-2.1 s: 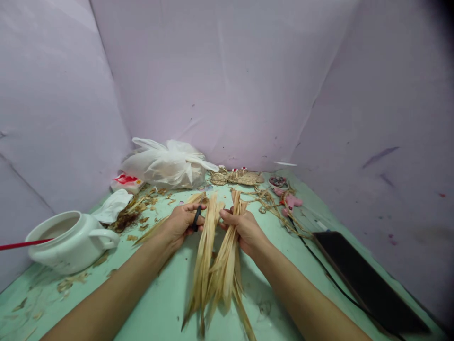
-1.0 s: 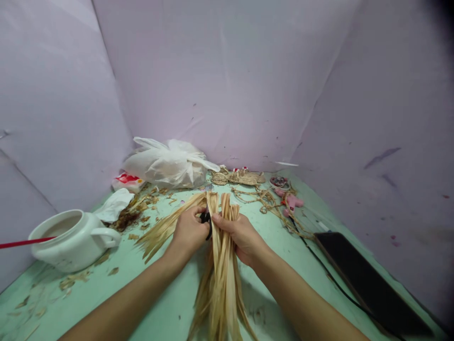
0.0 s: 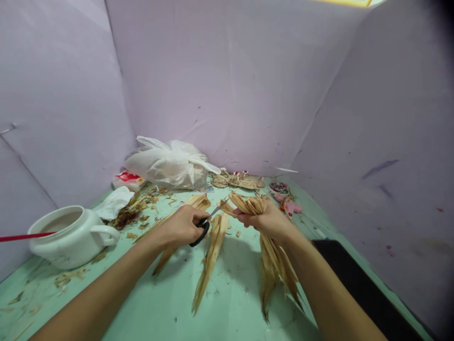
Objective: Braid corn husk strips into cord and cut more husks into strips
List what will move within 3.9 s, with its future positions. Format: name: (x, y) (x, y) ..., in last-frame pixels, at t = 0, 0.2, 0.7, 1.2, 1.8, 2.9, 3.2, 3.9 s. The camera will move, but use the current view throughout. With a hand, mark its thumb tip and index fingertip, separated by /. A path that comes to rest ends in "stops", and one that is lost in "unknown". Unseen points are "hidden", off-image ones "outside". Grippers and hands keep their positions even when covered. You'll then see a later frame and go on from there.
black-handled scissors: (207, 223) (206, 222) (206, 223) (201, 213) (207, 215) (199, 209) (209, 223) (191, 197)
bundle of corn husk strips: (270, 242) (271, 242) (271, 243) (269, 245) (265, 255) (249, 256) (239, 252) (239, 254)
tapered tan corn husk: (211, 254) (211, 254) (211, 254) (211, 254) (211, 254) (202, 233) (218, 241) (190, 241)
left hand: (206, 234)/(209, 234) (204, 234)/(212, 231) (202, 236)/(215, 227) (207, 223)/(206, 218) (209, 226)/(211, 218) (209, 219)/(206, 205) (218, 226)/(215, 216) (195, 211)/(194, 200)
right hand: (238, 219)/(235, 213) (240, 218)/(237, 212) (236, 220)/(234, 216) (242, 206)/(251, 204) (237, 212)/(243, 213) (233, 214)/(240, 213) (230, 211)/(236, 211) (226, 214)/(233, 213)

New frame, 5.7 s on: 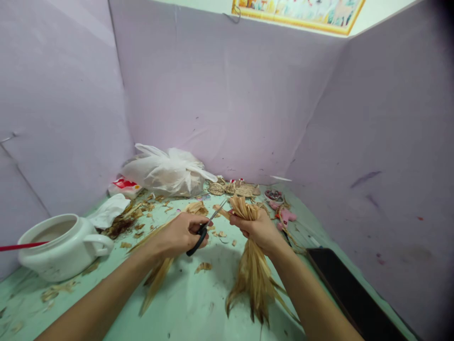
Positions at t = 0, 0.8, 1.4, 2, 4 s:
bundle of corn husk strips: (253, 256) (256, 257) (259, 259) (261, 259) (224, 271)
tapered tan corn husk: (160, 272) (160, 272) (160, 272) (160, 272) (215, 264)
left hand: (204, 240)/(209, 229) (205, 249)/(213, 234) stops
right hand: (229, 218)/(232, 218) (230, 223)/(234, 224) (231, 225)/(236, 227) (230, 226)/(236, 228) (217, 223)/(215, 221)

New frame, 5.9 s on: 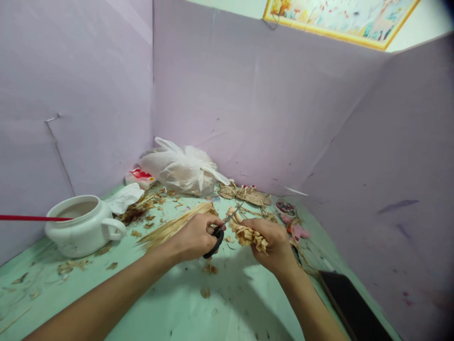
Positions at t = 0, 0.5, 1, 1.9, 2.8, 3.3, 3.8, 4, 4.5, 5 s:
black-handled scissors: hidden (215, 235) (216, 234) (200, 205) (205, 214) (220, 226) (216, 220) (221, 221) (220, 219) (209, 209)
bundle of corn husk strips: (253, 239) (250, 242) (251, 243) (263, 225) (252, 272) (241, 279) (241, 280) (240, 282) (240, 281) (246, 279)
narrow tan corn husk: hidden hidden hidden (183, 242) (215, 231) (228, 252) (230, 253) (228, 257) (227, 259) (215, 252)
right hand: (256, 240)/(239, 232) (256, 244)/(237, 236) (258, 246)/(238, 240) (259, 232)/(252, 224) (243, 224)/(248, 222) (230, 228)/(235, 226) (232, 232)/(236, 225) (229, 235)/(230, 225) (228, 238)/(228, 231) (236, 235)/(240, 227)

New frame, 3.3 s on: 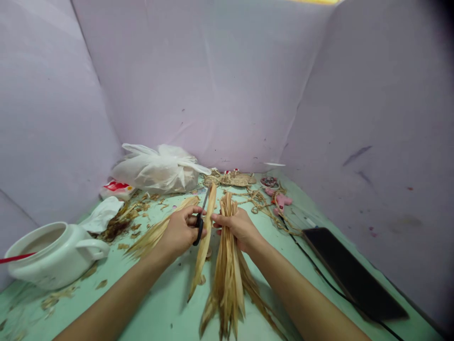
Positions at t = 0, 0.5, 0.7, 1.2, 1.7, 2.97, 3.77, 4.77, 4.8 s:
black-handled scissors: (201, 218) (195, 212) (200, 212) (200, 211) (186, 204) (187, 218) (198, 223) (203, 228) (203, 228)
bundle of corn husk strips: (228, 260) (228, 261) (227, 263) (226, 262) (232, 259) (253, 245) (247, 252) stops
narrow tan corn husk: (204, 241) (206, 241) (204, 245) (201, 248) (188, 245) (184, 262) stops
left hand: (210, 232)/(206, 215) (204, 223)/(200, 208) (208, 226)/(202, 210) (205, 226)/(204, 210) (192, 217)/(192, 201) (197, 217)/(197, 216) (196, 237)/(199, 238) (206, 240)/(212, 229) (206, 239)/(212, 229)
right hand: (211, 217)/(217, 214) (214, 220)/(217, 212) (211, 224)/(211, 214) (210, 227)/(209, 220) (218, 221)/(221, 213) (233, 202)/(233, 198) (224, 216)/(228, 208) (223, 209)/(229, 218) (223, 210)/(229, 218)

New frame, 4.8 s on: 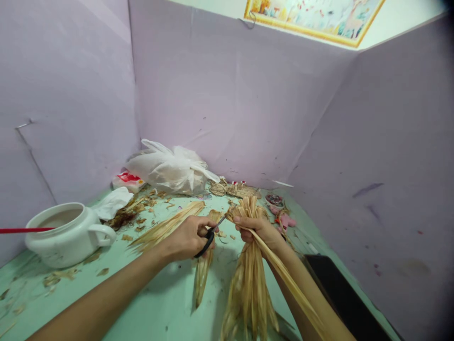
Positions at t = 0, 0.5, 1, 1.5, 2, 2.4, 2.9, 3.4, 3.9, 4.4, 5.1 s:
black-handled scissors: (211, 233) (212, 233) (211, 236) (211, 239) (212, 238) (213, 238) (212, 233) (210, 228) (210, 227) (196, 208) (195, 207)
bundle of corn husk strips: (251, 267) (248, 267) (248, 268) (249, 268) (271, 262) (272, 259) (248, 289) (242, 285) (235, 267) (252, 273) (248, 266)
narrow tan corn husk: (204, 263) (204, 263) (204, 263) (204, 263) (204, 263) (209, 261) (216, 257) (221, 239) (236, 237) (243, 263) (242, 253)
right hand: (234, 218)/(237, 228) (229, 220)/(235, 229) (228, 222)/(237, 229) (228, 224)/(238, 228) (240, 217)/(244, 220) (248, 218)/(259, 219) (220, 245)/(221, 244) (215, 240)/(217, 235) (227, 219)/(228, 217) (223, 246)/(226, 237) (227, 227)/(225, 222)

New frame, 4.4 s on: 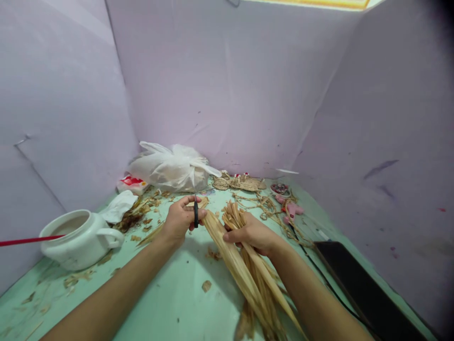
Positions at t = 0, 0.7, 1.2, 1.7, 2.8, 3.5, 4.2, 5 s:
black-handled scissors: (196, 206) (194, 205) (207, 222) (207, 228) (197, 210) (190, 208) (183, 206) (205, 217)
bundle of corn husk strips: (255, 265) (252, 259) (255, 252) (252, 247) (253, 252) (257, 252) (263, 249) (238, 259)
narrow tan corn husk: (233, 260) (249, 256) (267, 252) (255, 250) (260, 254) (265, 262) (271, 259) hidden
wide pale corn husk: hidden hidden hidden hidden hidden hidden (177, 229) (212, 248)
left hand: (208, 210)/(199, 201) (209, 206)/(199, 199) (208, 228)/(211, 234) (203, 235)/(203, 237) (202, 221)/(207, 214) unknown
right hand: (225, 240)/(228, 232) (228, 221)/(227, 217) (238, 213)/(240, 209) (229, 217)/(235, 217) (230, 225)/(239, 225) (230, 227)/(239, 226) (242, 211)/(244, 201) (228, 213)/(228, 209)

